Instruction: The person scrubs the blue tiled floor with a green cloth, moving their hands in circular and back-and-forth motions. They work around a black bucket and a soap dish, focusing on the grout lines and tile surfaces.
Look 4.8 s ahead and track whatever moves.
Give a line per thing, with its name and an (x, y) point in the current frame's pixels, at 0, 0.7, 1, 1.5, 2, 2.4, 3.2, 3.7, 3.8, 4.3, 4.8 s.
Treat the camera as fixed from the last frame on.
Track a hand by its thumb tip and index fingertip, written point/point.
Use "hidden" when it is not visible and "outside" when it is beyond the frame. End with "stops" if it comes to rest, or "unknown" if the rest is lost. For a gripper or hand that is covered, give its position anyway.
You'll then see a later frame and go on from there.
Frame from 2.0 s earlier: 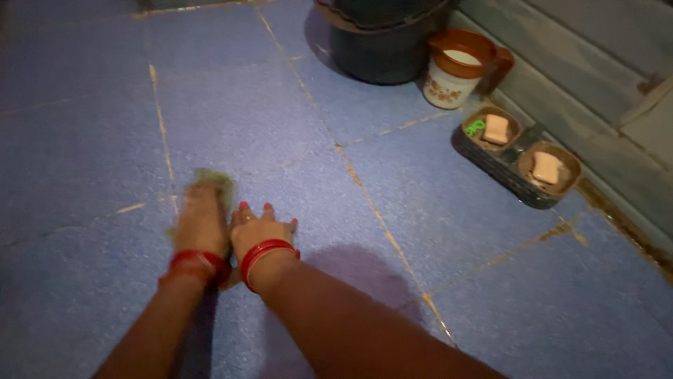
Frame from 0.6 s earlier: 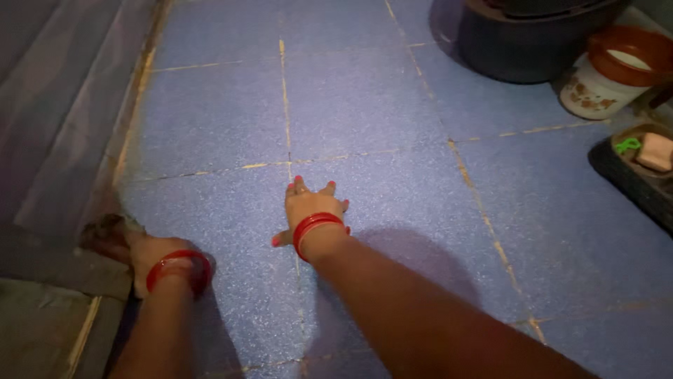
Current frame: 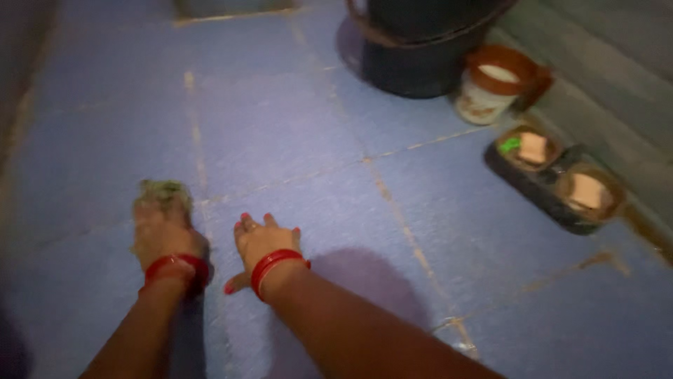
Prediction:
green cloth: (164, 198) (368, 186) (382, 175) (435, 153) (446, 160) (470, 169) (486, 172) (463, 178) (461, 180) (453, 191) (386, 201)
left hand: (186, 225)/(181, 197) (372, 215)/(377, 190) (386, 210)/(392, 179) (437, 165)/(439, 149) (432, 181)/(455, 163) (462, 197)/(476, 177) (487, 196)/(487, 170) (449, 204)/(473, 189) (458, 239)/(488, 220) (436, 226)/(458, 201) (380, 210)/(384, 198)
right hand: (228, 298)/(239, 220) (409, 229)/(405, 217) (451, 228)/(442, 210) (448, 210)/(448, 197) (454, 211)/(460, 202) (528, 198)/(519, 185) (491, 201)/(484, 199) (487, 207)/(482, 192) (481, 207)/(478, 196) (449, 230)/(455, 194) (412, 251)/(435, 201)

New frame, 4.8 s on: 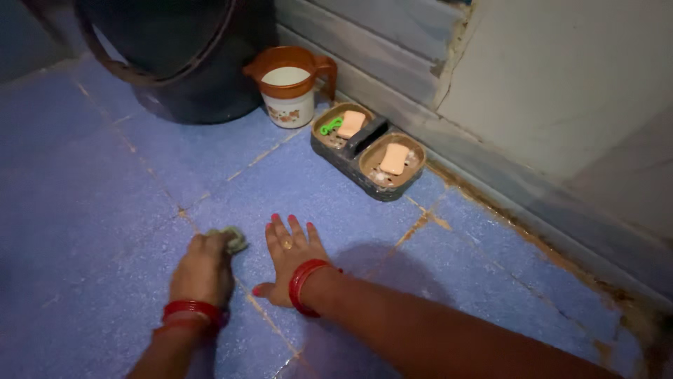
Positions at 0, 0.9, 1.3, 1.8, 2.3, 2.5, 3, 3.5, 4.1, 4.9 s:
green cloth: (228, 241) (253, 222) (34, 320) (168, 201) outside (110, 277) outside (98, 277) (220, 240) (198, 259)
left hand: (223, 254)/(227, 239) (249, 229)/(247, 225) (85, 331)/(61, 318) (183, 222)/(181, 191) outside (129, 308)/(117, 272) (25, 377)/outside (136, 290)/(115, 258) (224, 273)/(222, 237) (211, 291)/(212, 257)
right hand: (256, 291)/(270, 224) (253, 300)/(264, 233) (241, 295)/(256, 224) (208, 296)/(224, 225) (144, 327)/(153, 255) (146, 321)/(144, 257) (178, 316)/(169, 261) (246, 298)/(240, 243) (253, 283)/(256, 254) (232, 278)/(236, 258)

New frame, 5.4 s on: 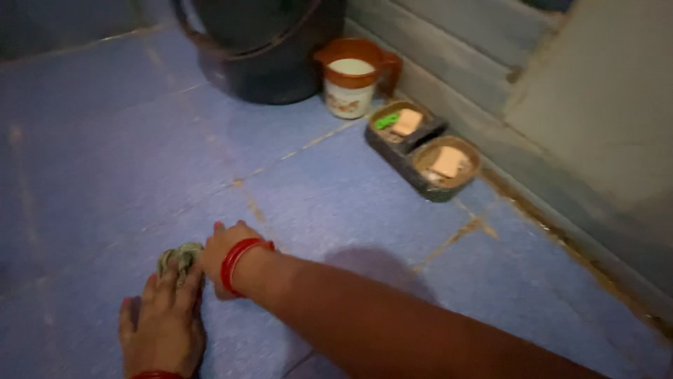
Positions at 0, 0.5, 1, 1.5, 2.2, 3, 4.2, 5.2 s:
green cloth: (180, 260) (59, 333) (3, 373) (13, 366) outside outside outside outside
left hand: (191, 299)/(192, 259) outside/(61, 332) outside/(26, 378) outside/(38, 372) outside/(6, 344) outside/(15, 357) outside/(3, 374) outside
right hand: (230, 282)/(223, 258) outside/(116, 342) outside/(46, 354) outside/(34, 344) outside/(46, 347) outside/(24, 357) outside/(37, 367) outside/(39, 378)

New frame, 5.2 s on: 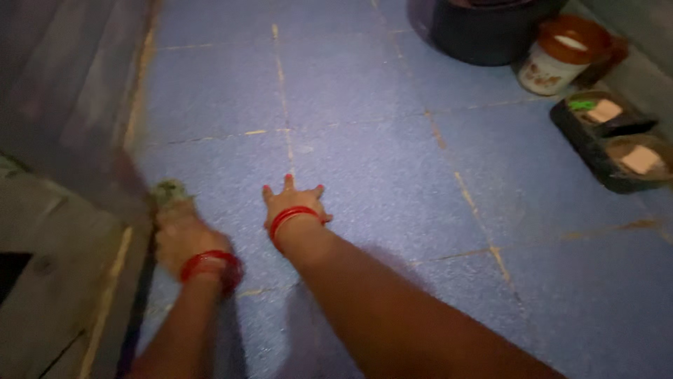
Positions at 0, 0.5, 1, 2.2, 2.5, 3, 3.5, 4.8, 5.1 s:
green cloth: (168, 196) (175, 223) (207, 221) (183, 221) (234, 225) (231, 221) (237, 216) (217, 230) (251, 233)
left hand: (203, 225)/(184, 204) (205, 248)/(178, 224) (231, 245)/(218, 221) (200, 246)/(196, 217) (220, 263)/(231, 233) (220, 267)/(232, 225) (239, 251)/(242, 214) (215, 259)/(214, 238) (255, 271)/(248, 235)
right hand: (266, 228)/(268, 186) (267, 239)/(261, 201) (266, 251)/(256, 209) (270, 272)/(253, 214) (272, 279)/(256, 215) (278, 285)/(262, 214) (280, 288)/(262, 215) (274, 286)/(272, 220) (279, 283)/(276, 219)

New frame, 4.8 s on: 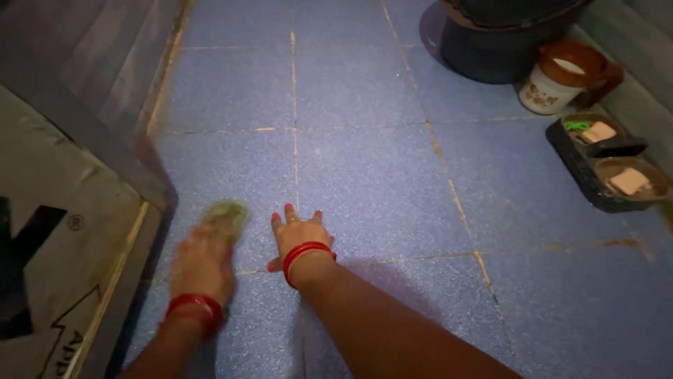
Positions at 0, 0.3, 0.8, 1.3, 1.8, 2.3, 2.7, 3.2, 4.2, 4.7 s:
green cloth: (225, 218) (256, 223) (264, 213) (281, 201) (181, 180) (334, 152) (210, 143) (293, 199) (274, 177) (241, 168)
left hand: (221, 243)/(222, 225) (256, 257)/(252, 224) (265, 248)/(261, 214) (279, 228)/(285, 201) (202, 202)/(195, 196) (322, 171)/(334, 151) (234, 171)/(218, 148) (285, 230)/(301, 201) (266, 153)/(262, 158) (234, 141)/(225, 161)
right hand: (272, 273)/(276, 213) (277, 271)/(280, 213) (281, 275)/(281, 215) (321, 273)/(321, 202) (318, 269)/(317, 198) (322, 267)/(321, 194) (315, 265)/(316, 194) (309, 260)/(315, 190) stops

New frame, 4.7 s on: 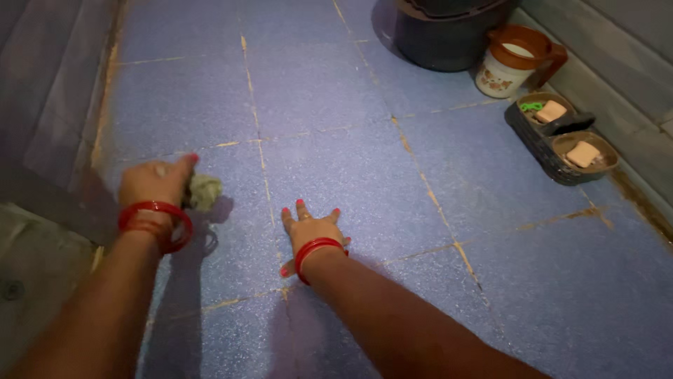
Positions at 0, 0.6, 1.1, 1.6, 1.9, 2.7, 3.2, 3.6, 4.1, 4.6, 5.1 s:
green cloth: (203, 192) (216, 232) (146, 158) (125, 150) (140, 157) (159, 239) (144, 268) (152, 285) (169, 244) (147, 201) (174, 177)
left hand: (191, 163)/(183, 186) (220, 230)/(210, 225) (132, 141)/(145, 142) (105, 127)/(117, 137) (120, 131)/(128, 137) (162, 247)/(160, 238) (161, 289)/(151, 260) (164, 320)/(172, 285) (193, 265)/(179, 232) (177, 217)/(164, 187) (205, 197)/(200, 180)
right hand: (287, 281)/(286, 208) (285, 283)/(280, 209) (280, 283)/(278, 210) (273, 281)/(269, 213) (266, 281)/(265, 215) (264, 282)/(262, 214) (264, 279)/(257, 223) (269, 305)/(254, 233) (271, 317)/(255, 239) (266, 322)/(252, 239) (259, 320)/(250, 236)

